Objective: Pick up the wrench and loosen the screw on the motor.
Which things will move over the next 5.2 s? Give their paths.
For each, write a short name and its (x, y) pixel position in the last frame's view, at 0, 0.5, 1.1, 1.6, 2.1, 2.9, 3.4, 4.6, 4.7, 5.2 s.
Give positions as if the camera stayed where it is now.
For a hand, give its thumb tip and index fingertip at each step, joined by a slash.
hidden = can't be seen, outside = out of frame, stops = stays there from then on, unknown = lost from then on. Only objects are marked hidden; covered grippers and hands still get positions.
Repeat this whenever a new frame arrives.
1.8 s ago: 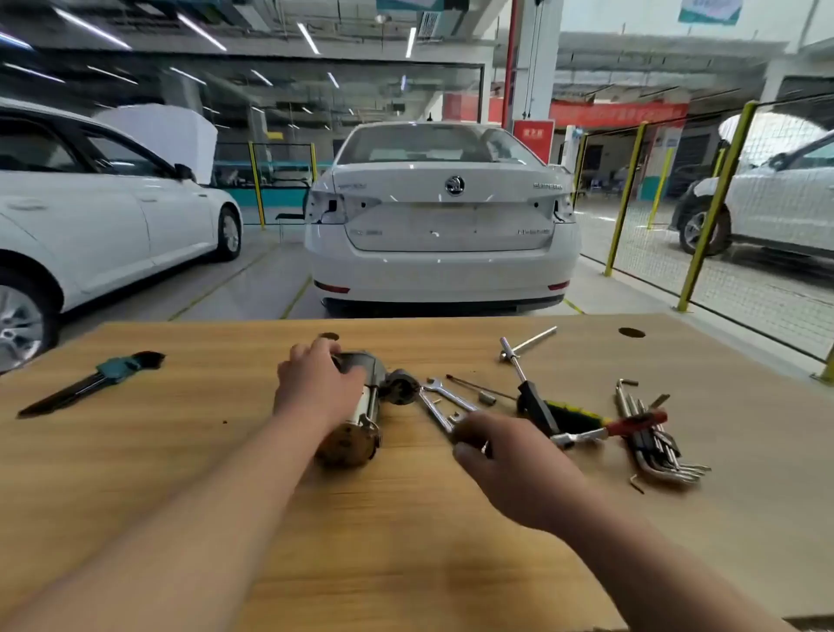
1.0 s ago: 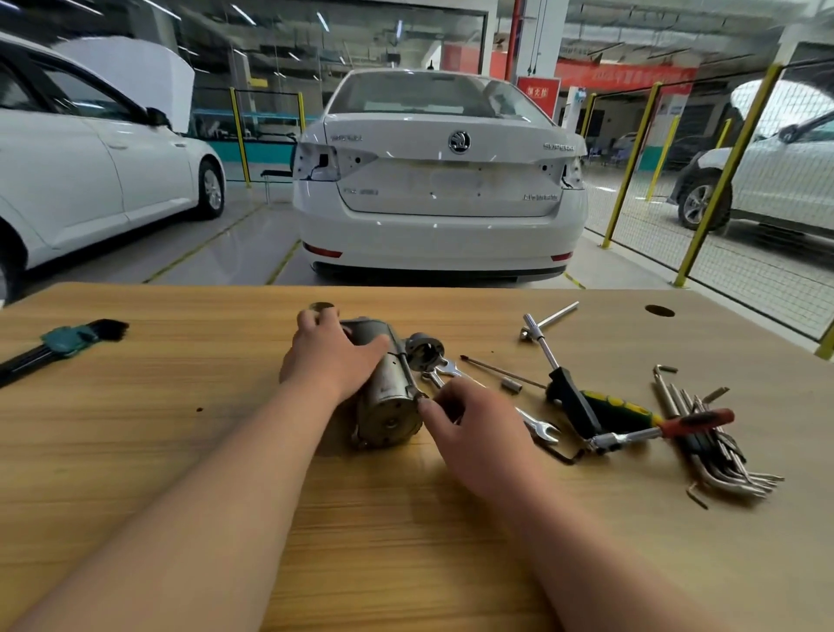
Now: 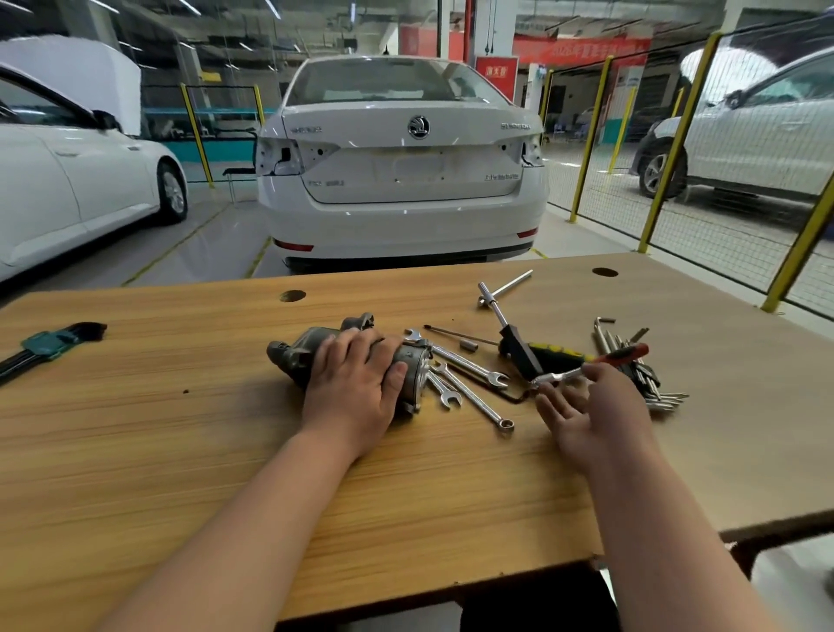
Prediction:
grey metal starter motor: (352, 367) (344, 370) (278, 377) (271, 372) (278, 376) (276, 378) (272, 379) (272, 381) (269, 381) (262, 387)
red-handled ratchet with black driver extension: (542, 381) (538, 358) (511, 353) (513, 374) (530, 383) (525, 338) (522, 346) (523, 350) (522, 351) (528, 346)
long chrome socket: (486, 293) (486, 307) (372, 276) hidden hidden (385, 322) (380, 354) (382, 349) (382, 350) (396, 286)
left hand: (399, 361)/(397, 330) (398, 362)/(391, 333) (330, 353)/(326, 339) (418, 372)/(379, 397) (422, 360)/(394, 358) (375, 351)/(342, 282) (377, 348)/(350, 293) (380, 363)/(358, 331) (379, 365)/(357, 333) (375, 378)/(345, 346)
right hand: (573, 369)/(571, 369) (552, 340)/(563, 334) (507, 313)/(491, 314) (499, 318)/(469, 325) (499, 331)/(476, 349) (504, 319)/(500, 321) (504, 324)/(496, 332) (506, 328)/(497, 337) (506, 328)/(497, 338) (514, 325)/(507, 326)

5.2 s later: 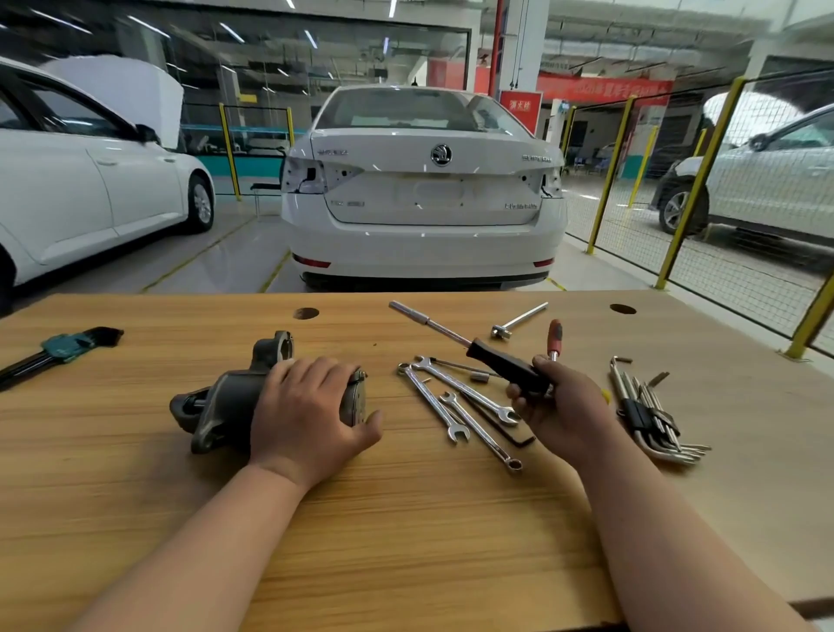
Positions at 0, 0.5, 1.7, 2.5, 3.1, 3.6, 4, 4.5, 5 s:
grey metal starter motor: (267, 407) (289, 393) (289, 398) (289, 398) (309, 391) (343, 383) stops
red-handled ratchet with black driver extension: (541, 383) (557, 402) (612, 385) (604, 373) (590, 361) (562, 377) stops
long chrome socket: (409, 311) hidden hidden (525, 401) (523, 408) stops
green and yellow screwdriver: (575, 387) (575, 387) (575, 387) (575, 387) (575, 387) (575, 387) (608, 423) (585, 412) (585, 412)
left hand: (382, 407)/(354, 370) (440, 397)/(426, 378) (422, 439)/(407, 464) (506, 381)/(507, 366) (393, 412)/(398, 375) (410, 413)/(409, 391) (411, 416)/(407, 393) (409, 413)/(406, 392) (400, 418)/(398, 386)
right hand: (528, 361)/(520, 362) (538, 376)/(527, 378) (617, 362)/(610, 353) (582, 361)/(597, 353) (580, 353)/(588, 358) (565, 388)/(558, 369) (519, 417)/(508, 385) (465, 418)/(468, 409) (473, 436)/(494, 437)

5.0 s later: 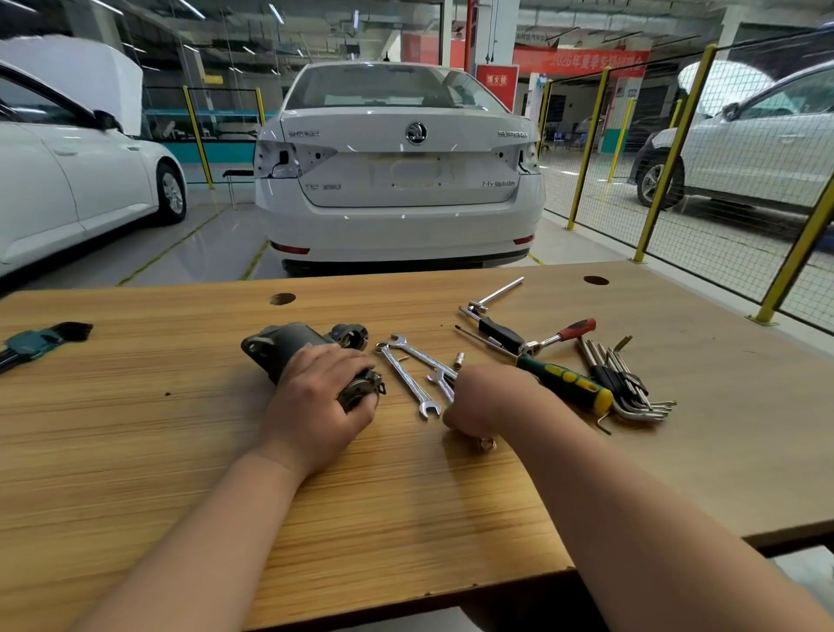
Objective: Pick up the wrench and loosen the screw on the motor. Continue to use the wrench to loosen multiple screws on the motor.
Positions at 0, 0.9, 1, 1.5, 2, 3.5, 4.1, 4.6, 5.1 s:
grey metal starter motor: (313, 362) (301, 353) (299, 352) (301, 348) (305, 352) (312, 350) stops
silver combination wrench: (457, 407) (409, 388) (409, 385) (417, 372) (415, 342) (403, 368) (412, 356) (407, 366) (411, 367)
left hand: (375, 393)/(373, 363) (371, 371)/(362, 357) (369, 371)/(358, 362) (363, 365)/(353, 372) (371, 380)/(358, 365) (363, 387)/(348, 350) (368, 395)/(349, 348) (367, 392)/(349, 349) (371, 392)/(342, 358)
right hand: (450, 407)/(469, 407) (424, 403)/(413, 385) (427, 397)/(416, 379) (443, 379)/(432, 350) (414, 329)/(404, 336) (413, 357)/(404, 353) (423, 344)/(406, 325) (441, 322)/(420, 340) (440, 331)/(416, 346)

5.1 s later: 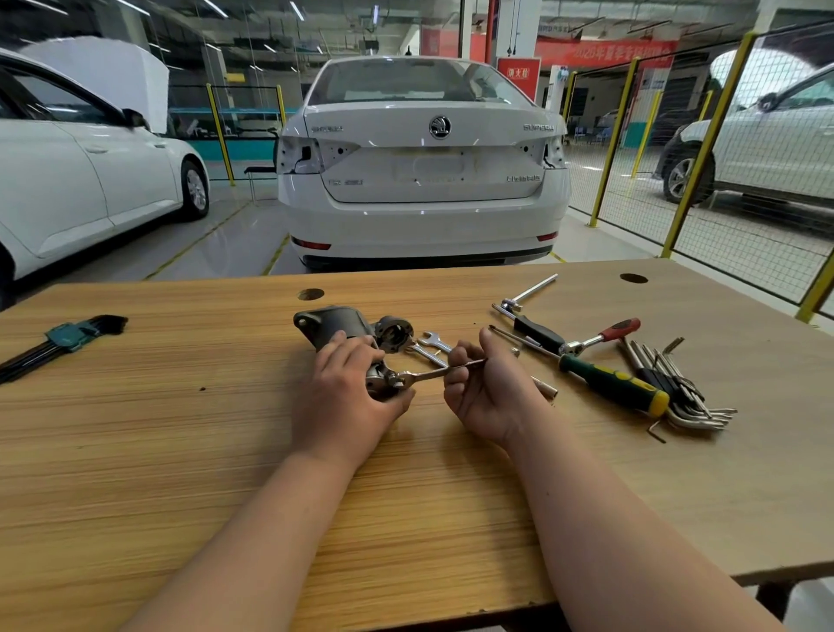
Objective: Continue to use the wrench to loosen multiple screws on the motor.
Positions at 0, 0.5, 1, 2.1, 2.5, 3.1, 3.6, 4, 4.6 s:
grey metal starter motor: (349, 349) (350, 349) (348, 348) (380, 353) (377, 356) (377, 358) (367, 360) (368, 356) (346, 375)
silver combination wrench: (456, 367) (441, 357) (438, 337) (484, 349) (481, 352) (482, 340) (465, 329) (424, 319) (483, 340)
left hand: (409, 392)/(379, 356) (415, 398)/(381, 357) (409, 393)/(384, 353) (462, 390)/(443, 357) (454, 384)/(438, 364) (453, 392)/(435, 361) (445, 400)/(440, 352) (448, 393)/(442, 367) (437, 391)/(421, 367)
right hand: (480, 329)/(456, 344) (454, 328)/(441, 338) (446, 312)/(431, 322) (515, 310)/(490, 327) (492, 316)/(480, 310) (503, 283)/(489, 307) (467, 268)/(467, 295) (397, 269)/(409, 306) (499, 298)/(501, 316)

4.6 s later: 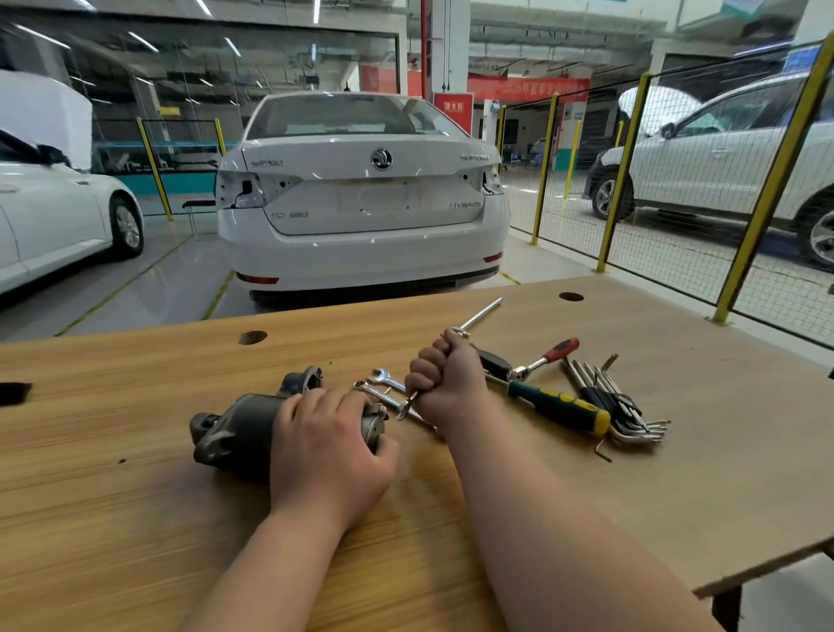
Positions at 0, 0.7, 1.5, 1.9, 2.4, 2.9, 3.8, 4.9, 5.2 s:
grey metal starter motor: (287, 430) (284, 420) (302, 421) (300, 422) (300, 418) (306, 415) (315, 418) stops
silver combination wrench: (430, 375) (394, 384) (417, 357) (415, 364) (408, 355) (361, 372) (432, 390) (445, 346) (438, 393)
left hand: (385, 436)/(368, 411) (380, 461)/(364, 412) (387, 450)/(372, 409) (385, 445)/(371, 409) (380, 446)/(369, 409) (389, 439)/(378, 396) (394, 443)/(399, 397) (393, 441)/(394, 403) (393, 444)/(393, 405)
right hand: (444, 331)/(445, 350) (393, 346)/(395, 359) (425, 298)/(420, 324) (424, 307)/(418, 331) (409, 304)/(403, 329) (328, 340)/(341, 384) (443, 348)/(444, 362) (451, 290)/(450, 327) (457, 347)/(454, 362)

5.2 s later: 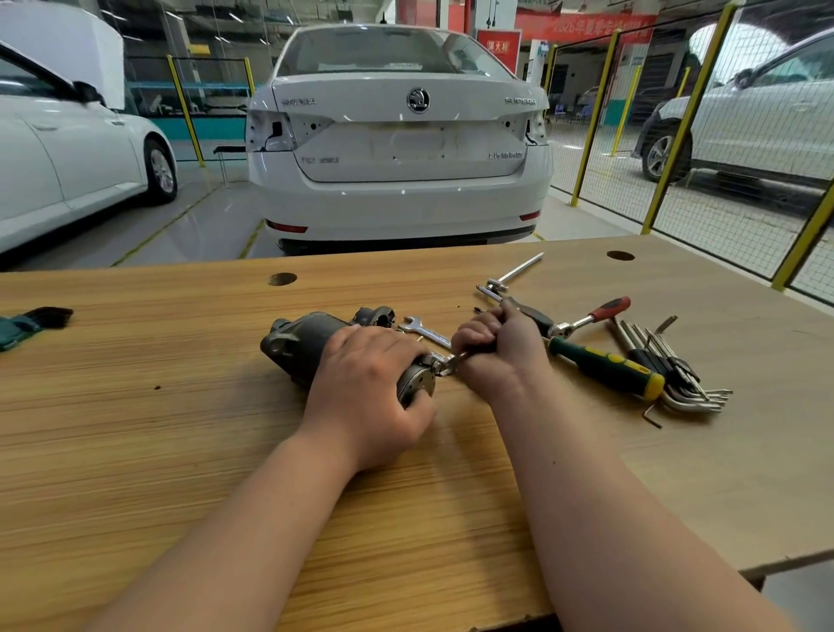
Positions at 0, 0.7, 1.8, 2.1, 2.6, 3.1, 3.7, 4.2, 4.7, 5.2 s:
grey metal starter motor: (347, 357) (347, 358) (345, 353) (324, 355) (322, 358) (325, 358) (323, 360) stops
silver combination wrench: (476, 344) (468, 332) (499, 329) (466, 337) (462, 338) (458, 355) (459, 374) (455, 386) (448, 378) (388, 318)
left hand: (427, 391)/(428, 352) (429, 392)/(430, 353) (434, 389)/(435, 350) (410, 402)/(409, 372) (419, 405)/(404, 380) (423, 398)/(410, 373) (420, 404)/(411, 376) (409, 408)/(403, 383) (400, 407)/(396, 374) (394, 397)/(388, 370)
right hand: (499, 297)/(496, 311) (474, 284)/(468, 298) (491, 284)/(482, 313) (437, 314)/(439, 339) (462, 317)/(436, 332) (459, 332)/(446, 344) (453, 360)/(451, 367) (441, 376)/(444, 373) (441, 362)/(438, 364) (365, 319)/(362, 341)

